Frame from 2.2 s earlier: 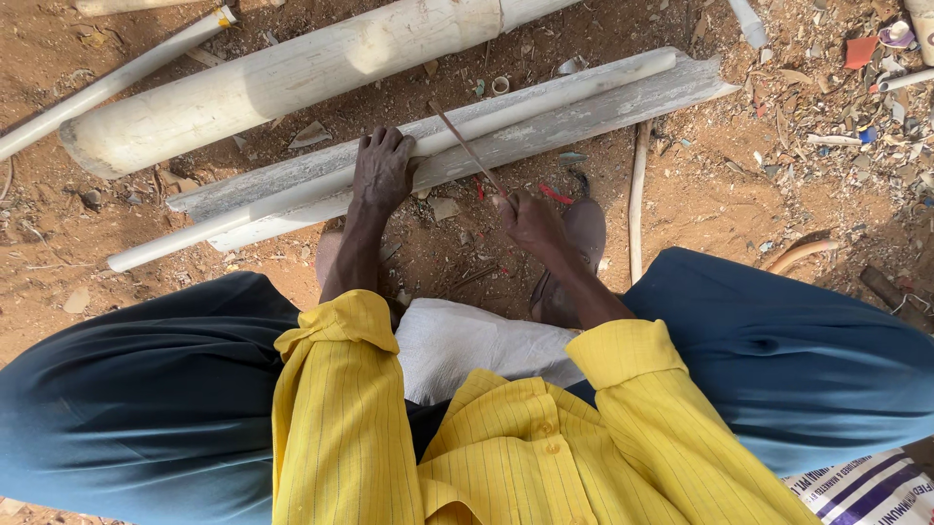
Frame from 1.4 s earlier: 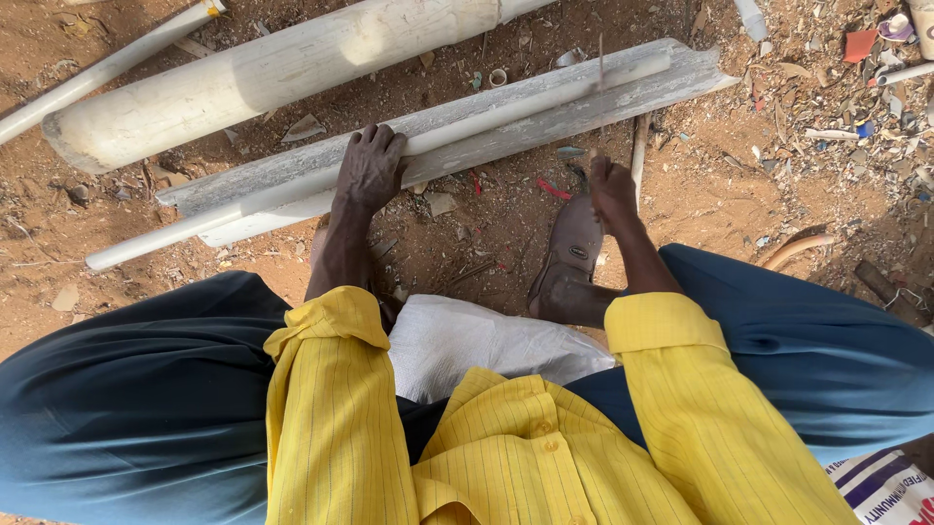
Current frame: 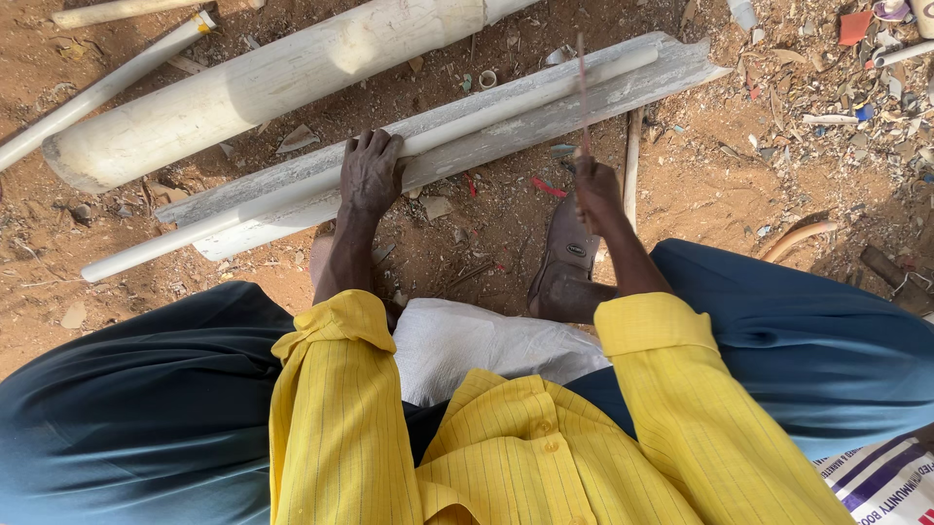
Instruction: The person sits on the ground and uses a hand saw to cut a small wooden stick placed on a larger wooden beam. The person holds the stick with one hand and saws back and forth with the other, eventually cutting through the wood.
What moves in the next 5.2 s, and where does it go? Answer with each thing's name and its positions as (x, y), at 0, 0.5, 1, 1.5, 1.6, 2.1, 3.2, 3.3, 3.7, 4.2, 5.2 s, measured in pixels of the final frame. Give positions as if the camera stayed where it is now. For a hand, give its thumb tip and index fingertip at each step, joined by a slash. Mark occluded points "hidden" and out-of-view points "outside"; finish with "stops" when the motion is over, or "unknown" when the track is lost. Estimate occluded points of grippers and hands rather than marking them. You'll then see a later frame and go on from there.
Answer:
thin straight white PVC pipe: (379, 155) (373, 157) (367, 162) (364, 162) (364, 162) (365, 165) (353, 163) (354, 164) (356, 164) (352, 165) (348, 169)
red saw blade with wooden handle: (584, 117) (543, 133) (486, 155) (467, 162) (484, 155) (488, 153) (587, 126) (528, 151) (614, 123) (571, 128) (498, 142)
left hand: (408, 162)/(399, 142) (410, 161)/(402, 141) (410, 167)/(404, 144) (408, 165)/(402, 141) (409, 165)/(403, 142) (409, 169)/(401, 148) (405, 163)/(394, 148) (405, 163)/(392, 149) (404, 156)/(388, 155) (398, 153)/(384, 158) (399, 152)/(381, 162)
right hand: (584, 153)/(576, 185) (551, 165)/(549, 182) (509, 184)/(517, 204) (484, 196)/(502, 204) (501, 189)/(516, 205) (497, 189)/(512, 214) (579, 157)/(577, 190) (527, 178)/(529, 207) (598, 150)/(593, 184) (567, 155)/(564, 189) (511, 177)/(521, 200)

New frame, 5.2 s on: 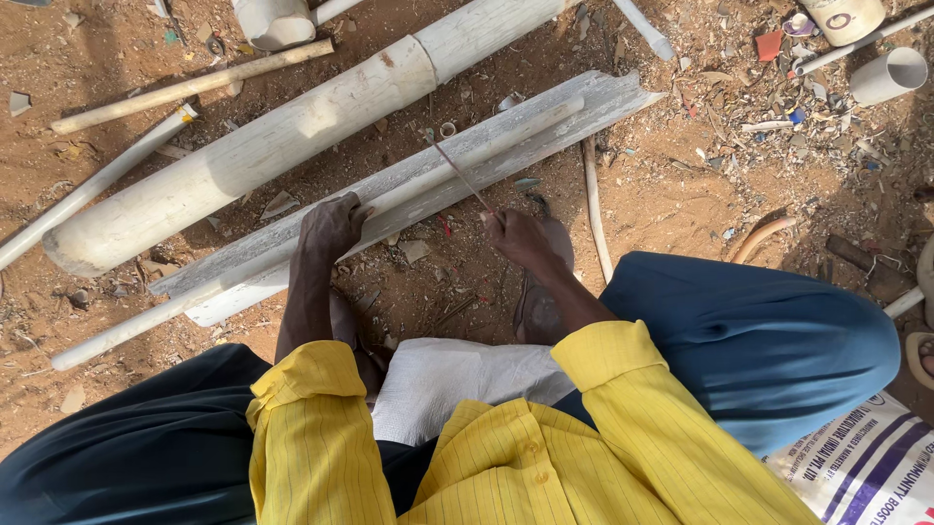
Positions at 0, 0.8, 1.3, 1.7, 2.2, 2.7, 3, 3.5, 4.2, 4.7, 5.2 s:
thin straight white PVC pipe: (328, 229) (341, 206) (173, 48) (144, 257) (135, 288) (159, 226) (255, 219) (368, 240) (351, 246) (334, 264) (318, 265)
red saw blade with wooden handle: (467, 184) (603, 147) (575, 91) (559, 131) (566, 156) (612, 154) (566, 141) (473, 169) (447, 226) (427, 247) (460, 204)
left hand: (374, 207)/(360, 218) (368, 191)/(353, 201) (227, 34)/(238, 56) (238, 216)/(256, 206) (242, 277)/(299, 265) (334, 231)/(391, 207) (436, 285)/(411, 246) (399, 243)/(383, 218) (385, 244)/(376, 232) (374, 255)/(367, 251) (363, 259)/(351, 258)
right hand: (484, 214)/(498, 234) (591, 164)/(574, 191) (538, 173)/(538, 175) (512, 197)/(512, 185) (519, 237)/(544, 218) (549, 219)/(589, 206) (523, 208)/(569, 178) (482, 229)/(503, 197) (470, 280)/(490, 267) (459, 270)/(474, 264) (480, 239)/(495, 242)

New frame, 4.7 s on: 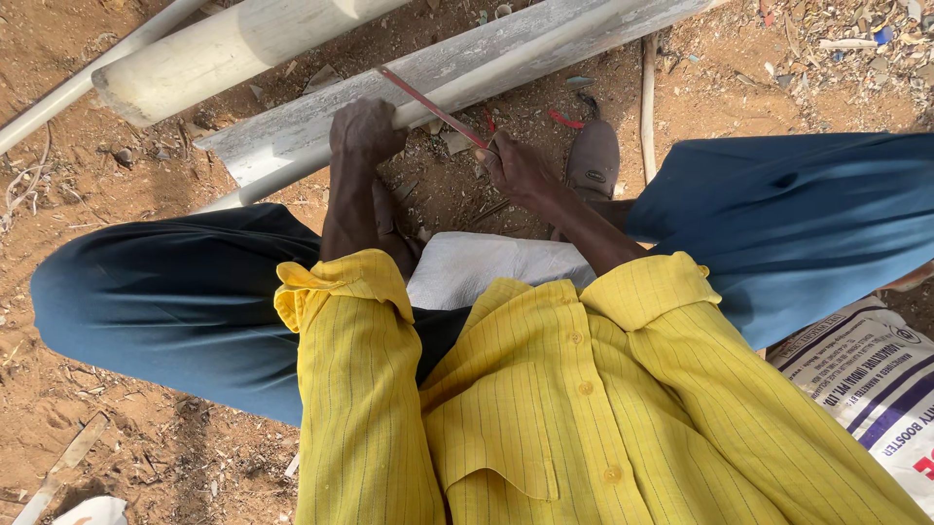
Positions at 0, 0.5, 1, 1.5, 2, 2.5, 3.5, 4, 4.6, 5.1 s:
thin straight white PVC pipe: (358, 139) (342, 139) (339, 127) (329, 124) (337, 116) (335, 115) (349, 104) (348, 112) stops
red saw blade with wooden handle: (452, 122) (490, 86) (574, 53) (578, 62) (537, 70) (490, 81) (514, 66) (589, 46) (601, 35) (577, 41)
left hand: (398, 133)/(392, 129) (387, 138)/(375, 137) (388, 126)/(366, 124) (390, 119)/(362, 121) (391, 116)/(358, 124) (386, 117)/(363, 111) (411, 95)/(405, 70) (438, 92)/(430, 61) (437, 93)/(424, 68) (431, 90)/(424, 69)
right hand: (483, 149)/(499, 148) (507, 125)/(523, 134) (569, 90)/(571, 107) (579, 81)/(581, 104) (544, 90)/(553, 112) (510, 116)/(527, 123) (525, 100)/(535, 118) (590, 82)/(588, 107) (596, 75)/(594, 106) (584, 84)/(579, 106)

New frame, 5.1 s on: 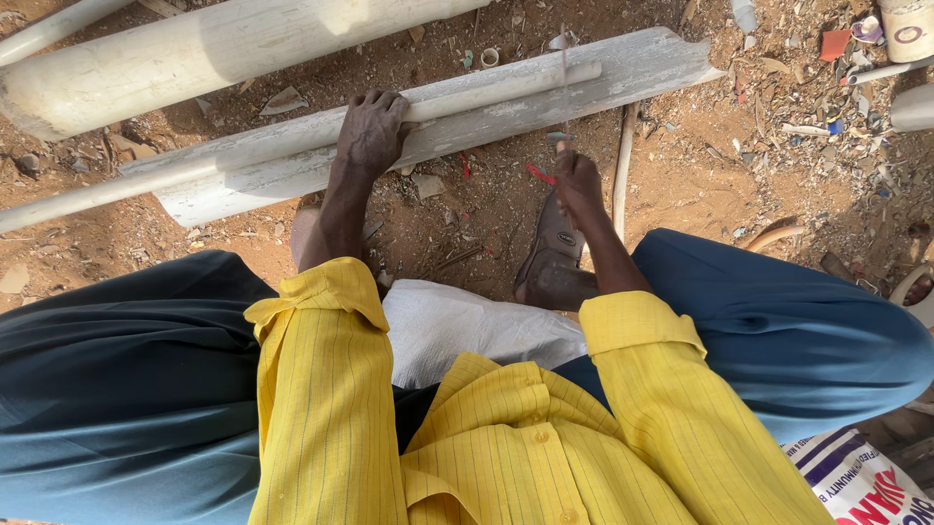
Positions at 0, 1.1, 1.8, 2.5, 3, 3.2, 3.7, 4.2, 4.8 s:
thin straight white PVC pipe: (306, 136) (306, 134) (304, 132) (290, 132) (358, 120) outside hidden hidden hidden
red saw blade with wooden handle: (565, 109) (573, 117) (570, 124) (576, 135) (557, 139) (531, 143) (512, 153) (502, 110) (845, 363)
bent dirty pipe with end fittings: (620, 187) (620, 187) (620, 187) (620, 187) (620, 187) (620, 187) (620, 187) (620, 187) (591, 243)
left hand: (410, 129)/(405, 105) (414, 132)/(398, 106) (415, 125)/(403, 112) (417, 123)/(407, 103) (415, 110)/(406, 88) outside unknown
right hand: (565, 152)/(557, 170) (566, 152)/(558, 180) (560, 159)/(554, 183) (559, 165)/(548, 191) (545, 171)/(534, 197) (526, 175)/(521, 203) (510, 182)/(508, 206) (498, 149)/(494, 177) (925, 343)/(866, 324)

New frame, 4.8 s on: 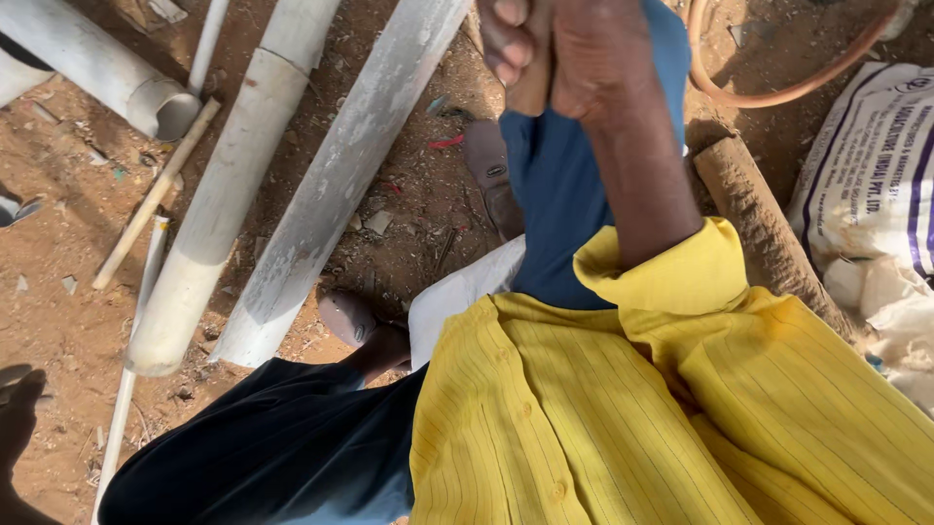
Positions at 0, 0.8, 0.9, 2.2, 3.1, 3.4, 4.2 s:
red saw blade with wooden handle: (534, 58) (605, 169) (598, 166) outside outside outside (247, 139)
bent dirty pipe with end fittings: (512, 140) (574, 179) (570, 178) outside (193, 98) (59, 76) outside
left hand: (127, 308)/(115, 299) (207, 252)/(194, 242) (207, 254)/(194, 243) (91, 327)/(74, 306) (175, 289)/(141, 262) (240, 269)/(209, 250) (191, 195)/(185, 196)
right hand: outside/(509, 16) (612, 205)/(623, 198) (609, 207)/(620, 200) outside outside (270, 72)/(269, 41) (257, 225)/(271, 221)

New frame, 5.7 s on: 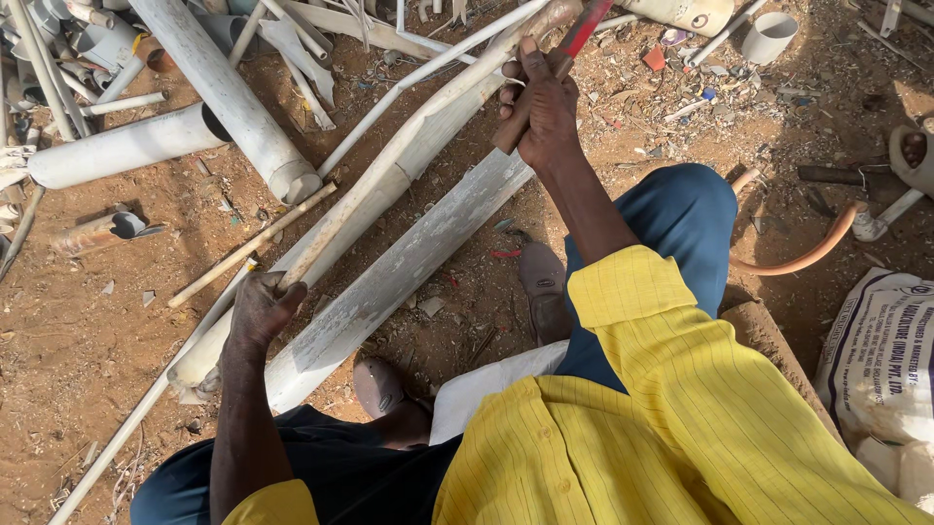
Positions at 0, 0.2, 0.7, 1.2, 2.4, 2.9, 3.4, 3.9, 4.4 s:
red saw blade with wooden handle: (565, 54) (577, 46) (547, 67) (422, 135) (455, 113) (456, 113) (462, 98) (422, 117) (400, 134)
bent dirty pipe with end fittings: (394, 153) (390, 152) (393, 151) (350, 189) (360, 215) (315, 261) (310, 267) (323, 266) (331, 265)
left hand: (303, 290)/(291, 307) (301, 293)/(289, 309) (341, 267)/(336, 254) (374, 211)/(337, 199) (382, 215)/(358, 196) (353, 187)/(332, 188) (337, 195)/(319, 190) (356, 202)/(330, 197) (370, 207)/(340, 197)
right hand: (530, 44)/(520, 60) (538, 43)/(529, 57) (491, 75)/(488, 74) (380, 167)/(377, 165) (408, 150)/(408, 151) (414, 145)/(409, 140) (434, 119)/(436, 128) (404, 167)/(413, 130) (381, 163)/(387, 164)

